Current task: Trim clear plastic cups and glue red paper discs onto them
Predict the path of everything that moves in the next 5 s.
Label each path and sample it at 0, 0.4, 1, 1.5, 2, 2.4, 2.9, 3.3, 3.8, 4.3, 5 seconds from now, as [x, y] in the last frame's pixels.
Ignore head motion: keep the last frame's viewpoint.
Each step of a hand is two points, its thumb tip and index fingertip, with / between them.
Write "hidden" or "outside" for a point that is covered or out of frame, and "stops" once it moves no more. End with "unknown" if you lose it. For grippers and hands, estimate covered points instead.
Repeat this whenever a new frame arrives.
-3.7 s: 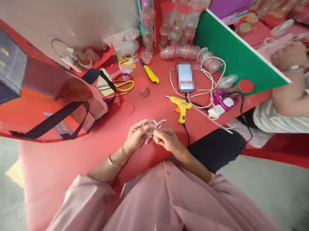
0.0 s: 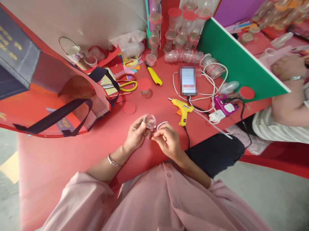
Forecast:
left hand: [145, 122]/[150, 116] [147, 123]/[154, 121] [147, 121]/[153, 120] [153, 127]/[151, 117] [151, 125]/[153, 122] [153, 128]/[151, 118] [150, 127]/[151, 119] [147, 124]/[149, 117] [153, 130]/[149, 118] [152, 131]/[149, 118] [153, 133]/[150, 120]
right hand: [153, 136]/[155, 137] [153, 129]/[155, 134] [155, 127]/[153, 132] [159, 129]/[155, 127] [156, 127]/[155, 131] [157, 125]/[157, 129] [156, 122]/[158, 130] [158, 125]/[158, 125] [158, 127]/[154, 125] [165, 122]/[161, 120] [166, 122]/[162, 122]

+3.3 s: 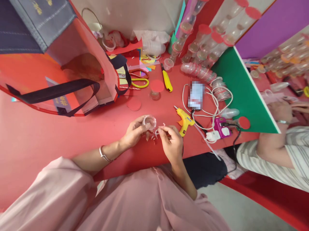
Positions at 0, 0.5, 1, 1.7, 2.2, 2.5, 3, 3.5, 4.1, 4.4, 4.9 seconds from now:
small clear plastic cup: [150, 123] [152, 125] [151, 127] [152, 128] [153, 129] [153, 129] [150, 126] [148, 126] [146, 130] stops
left hand: [151, 125]/[153, 119] [155, 133]/[154, 120] [153, 134]/[153, 120] [154, 136]/[154, 122] [154, 139]/[155, 123] [154, 140]/[155, 123] [152, 134]/[152, 120] [152, 133]/[150, 122] [152, 130]/[151, 130] stops
right hand: [161, 129]/[159, 129] [159, 131]/[155, 128] [168, 128]/[164, 125] [168, 129]/[164, 127] [159, 133]/[154, 130] [158, 133]/[154, 132] [160, 132]/[155, 131] [155, 130]/[155, 128] [153, 132]/[151, 130] stops

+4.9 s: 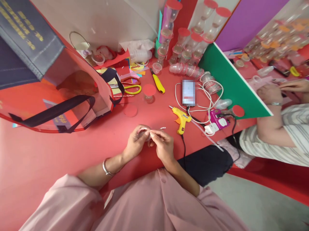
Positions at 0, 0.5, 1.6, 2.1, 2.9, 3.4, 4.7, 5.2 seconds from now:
small clear plastic cup: [145, 133] [146, 133] [147, 135] [145, 135] [145, 132] [147, 133] [153, 135] [159, 136]
left hand: [150, 132]/[150, 132] [150, 131]/[149, 129] [150, 134]/[151, 132] [149, 131]/[149, 131] [149, 129]/[147, 129] [152, 132]/[150, 132] [148, 131]/[151, 119] [157, 134]/[153, 136]
right hand: [152, 133]/[150, 133] [155, 129]/[154, 126] [155, 132]/[153, 129] [152, 133]/[150, 131] [151, 132]/[148, 129] [153, 131]/[151, 132] [145, 141]/[154, 124] [150, 139]/[156, 127]

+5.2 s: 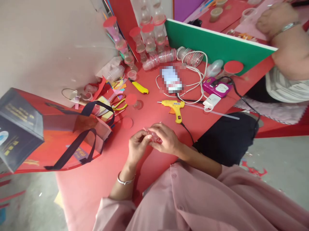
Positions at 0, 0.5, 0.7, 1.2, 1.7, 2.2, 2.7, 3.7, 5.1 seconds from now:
left hand: [151, 136]/[150, 138] [150, 135]/[153, 136] [150, 135]/[153, 137] [150, 134]/[151, 141] [149, 133]/[151, 142] [151, 134]/[154, 138] [148, 138]/[151, 145] [149, 134]/[152, 141] [146, 134]/[147, 136]
right hand: [148, 143]/[147, 130] [150, 138]/[148, 127] [150, 140]/[148, 127] [150, 142]/[149, 131] [151, 143]/[148, 132] [154, 138]/[149, 129] [152, 143]/[146, 133] [152, 143]/[148, 133] [156, 135]/[149, 128]

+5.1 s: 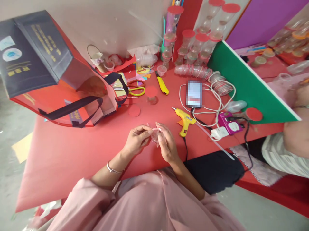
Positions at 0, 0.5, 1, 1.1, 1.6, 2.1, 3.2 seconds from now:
small clear plastic cup: [156, 135] [156, 137] [159, 136] [159, 136] [158, 135] [162, 133] [166, 134]
left hand: [153, 131]/[151, 133] [152, 133]/[149, 135] [155, 132]/[157, 130] [155, 131]/[156, 130] [155, 130]/[155, 130] [156, 132]/[155, 135] [158, 140]/[160, 134]
right hand: [160, 136]/[157, 126] [160, 137]/[154, 129] [164, 134]/[159, 126] [163, 134]/[157, 126] [160, 134]/[155, 127] [158, 139]/[161, 125] [173, 129]/[163, 127]

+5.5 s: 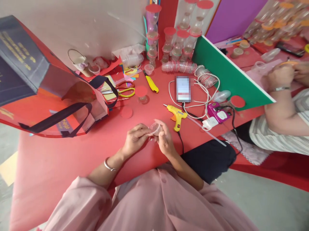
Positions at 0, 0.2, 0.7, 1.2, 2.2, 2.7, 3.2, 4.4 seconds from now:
small clear plastic cup: [155, 129] [155, 126] [154, 119] [153, 118] stops
left hand: [152, 134]/[154, 133] [153, 133]/[153, 132] [150, 123]/[150, 130] [147, 120]/[150, 125] stops
right hand: [161, 131]/[157, 120] [154, 133]/[156, 118] [154, 119]/[154, 113] stops

